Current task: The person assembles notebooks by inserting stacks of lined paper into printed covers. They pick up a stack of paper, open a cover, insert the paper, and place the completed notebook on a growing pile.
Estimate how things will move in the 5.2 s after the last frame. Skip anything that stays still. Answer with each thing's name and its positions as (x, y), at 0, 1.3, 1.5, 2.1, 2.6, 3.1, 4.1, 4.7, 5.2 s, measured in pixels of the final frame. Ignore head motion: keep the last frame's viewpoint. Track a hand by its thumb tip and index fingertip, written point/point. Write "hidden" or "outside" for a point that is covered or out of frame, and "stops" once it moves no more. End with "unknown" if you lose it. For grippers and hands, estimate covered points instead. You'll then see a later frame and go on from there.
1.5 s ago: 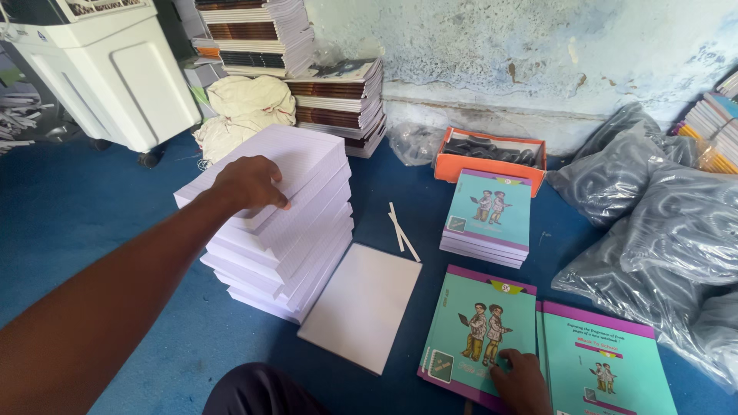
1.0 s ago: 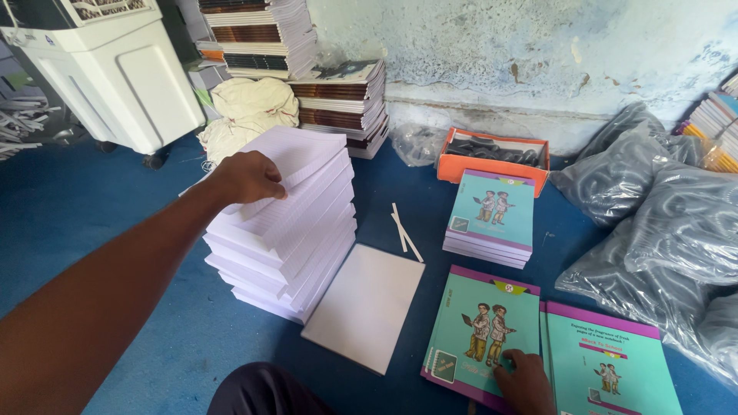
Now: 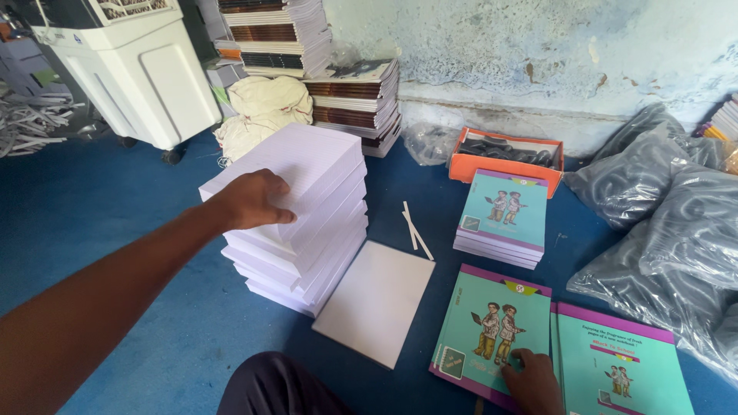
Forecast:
left hand: (290, 220)/(284, 191) (281, 222)/(284, 190) (282, 222)/(284, 190) (281, 219)/(284, 189) (279, 203)/(281, 186) (264, 185)/(262, 173) (280, 220)/(286, 204) (261, 232)/(291, 202) (266, 229)/(293, 204)

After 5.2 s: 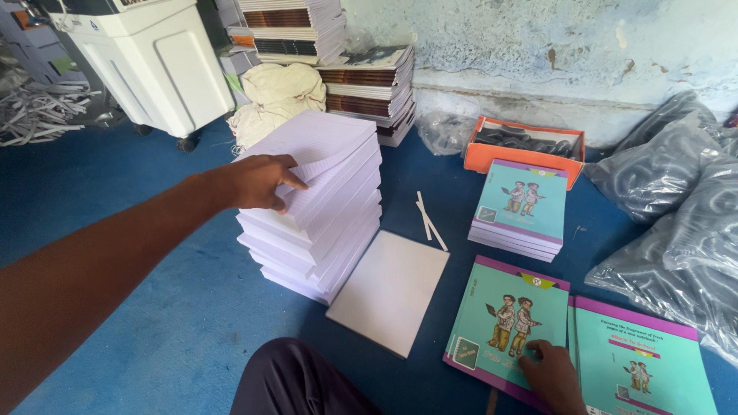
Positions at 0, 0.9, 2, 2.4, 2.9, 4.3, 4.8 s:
left hand: (281, 213)/(307, 189) (282, 217)/(305, 190) (280, 214)/(305, 190) (281, 214)/(306, 190) (280, 215)/(305, 190) (285, 199)/(285, 193) (286, 187)/(279, 183)
right hand: (521, 357)/(531, 345) (522, 358)/(531, 348) (298, 249)/(308, 206) (297, 254)/(308, 209) (294, 255)/(305, 210) (306, 199)/(303, 204) (306, 179)/(300, 196)

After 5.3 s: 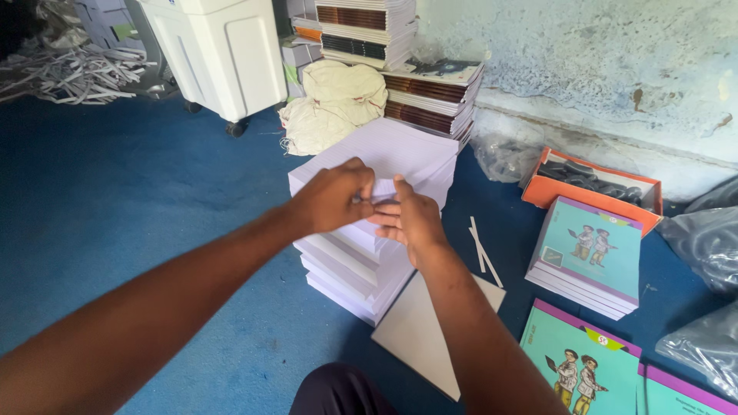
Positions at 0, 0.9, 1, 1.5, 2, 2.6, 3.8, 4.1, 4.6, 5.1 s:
bundle of lined paper: (378, 157) (379, 161) (381, 160) (427, 169) (528, 227) (555, 346) (521, 367) (517, 366) (511, 361) (508, 358)
teal front cover with two students: (581, 367) (581, 367) (581, 367) (581, 367) (581, 367) (581, 367) (581, 367) (683, 408) (678, 400) (673, 402)
left hand: (369, 211)/(361, 197) (336, 202)/(332, 203) (335, 212)/(341, 226) (356, 243)/(380, 250) (433, 196)/(487, 218) (521, 323)/(519, 311) (496, 355)/(483, 337) (494, 353)/(479, 336) (487, 348)/(470, 331) (483, 343)/(467, 326)
right hand: (399, 177)/(385, 196) (391, 193)/(393, 197) (394, 195)/(396, 193) (460, 213)/(460, 199) (591, 298)/(585, 267) outside/(618, 390) outside outside outside outside

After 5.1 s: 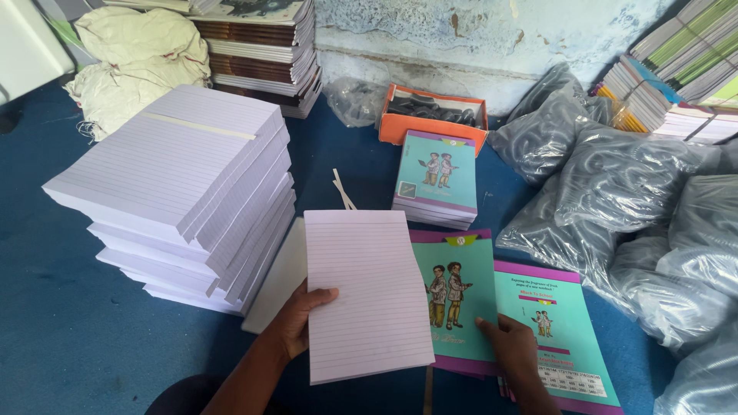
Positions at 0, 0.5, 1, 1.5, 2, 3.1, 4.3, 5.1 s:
bundle of lined paper: (366, 294) (367, 295) (364, 294) (325, 290) (353, 285) (379, 310) (421, 379) (424, 383)
teal front cover with two students: (452, 297) (476, 276) (511, 248) (382, 300) (412, 289) (443, 291) (446, 291) (450, 298)
left hand: (336, 290)/(329, 276) (336, 291)/(330, 276) (333, 291)/(328, 278) (344, 297)/(346, 278) (373, 283)/(373, 272) (397, 273)/(395, 286) (408, 300)/(400, 282) (408, 300)/(399, 281)
right hand: (479, 321)/(485, 320) (510, 305)/(510, 308) (543, 287)/(539, 294) (441, 310)/(442, 325) (444, 308)/(446, 309) (456, 324)/(461, 333) (463, 311)/(476, 338) (503, 334)/(522, 332)

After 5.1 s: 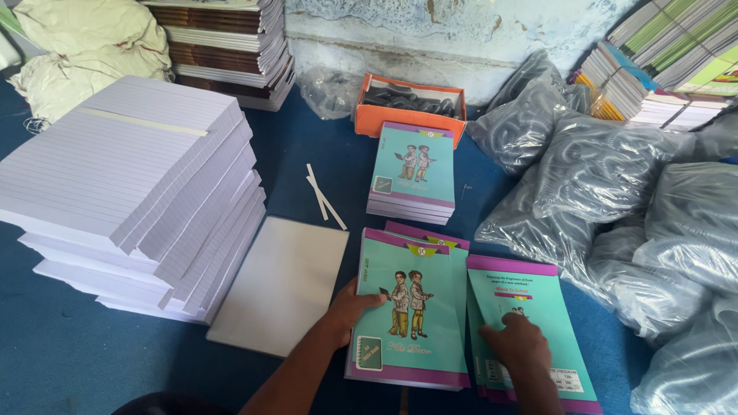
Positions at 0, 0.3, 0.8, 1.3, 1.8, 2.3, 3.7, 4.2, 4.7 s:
bundle of lined paper: (401, 383) (403, 384) (403, 369) (407, 355) (419, 355) (411, 362) (412, 372) (405, 371) hidden
teal front cover with two students: (409, 307) (410, 308) (412, 295) (405, 269) (412, 279) (410, 290) (420, 299) stops
teal back cover with printed table: (525, 323) (534, 289) (529, 273) (486, 277) (429, 367) (418, 371) hidden hidden hidden
left hand: (384, 299)/(376, 279) (384, 299)/(375, 278) (383, 292)/(376, 273) (373, 269)/(373, 247) (384, 279)/(383, 262) (380, 291)/(376, 275) (393, 287)/(386, 270) (378, 270)/(376, 266) (329, 249)/(323, 230)
right hand: (481, 329)/(500, 326) (529, 299)/(533, 307) (581, 280)/(584, 271) (508, 291)/(506, 285) (468, 304)/(458, 297) (462, 306)/(450, 298) (444, 306)/(447, 307) (441, 310)/(446, 305) (439, 307)/(441, 303)

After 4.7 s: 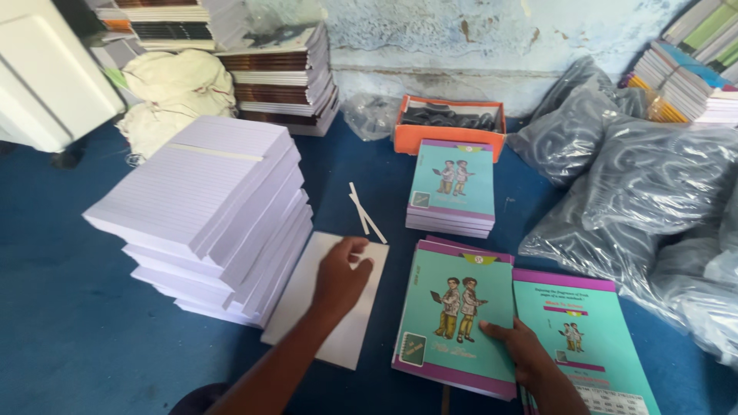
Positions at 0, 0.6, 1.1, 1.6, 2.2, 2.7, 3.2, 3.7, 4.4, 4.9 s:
teal front cover with two students: (458, 315) (458, 313) (458, 314) (458, 315) (460, 315) (460, 313) (473, 315) (463, 309) stops
clear plastic sheet: (323, 297) (323, 297) (323, 297) (323, 297) (335, 292) (346, 290) (444, 294) (468, 302) (465, 309) (466, 311)
left hand: (369, 262)/(365, 244) (286, 183)/(282, 157) (353, 280)/(350, 261) (371, 329)/(349, 296) (368, 315)/(356, 318) (372, 285)/(368, 290) (461, 303)/(451, 306) (491, 316)/(483, 309) (428, 323)/(400, 310) (434, 328)/(405, 320)
right hand: (483, 324)/(486, 321) (483, 324)/(485, 322) (484, 325)/(486, 322) (484, 327)/(487, 324) (485, 326)/(489, 320) (485, 324)/(490, 316) (485, 324)/(490, 318) (492, 324)/(491, 313) (486, 324)/(493, 318) (520, 300)/(500, 314)

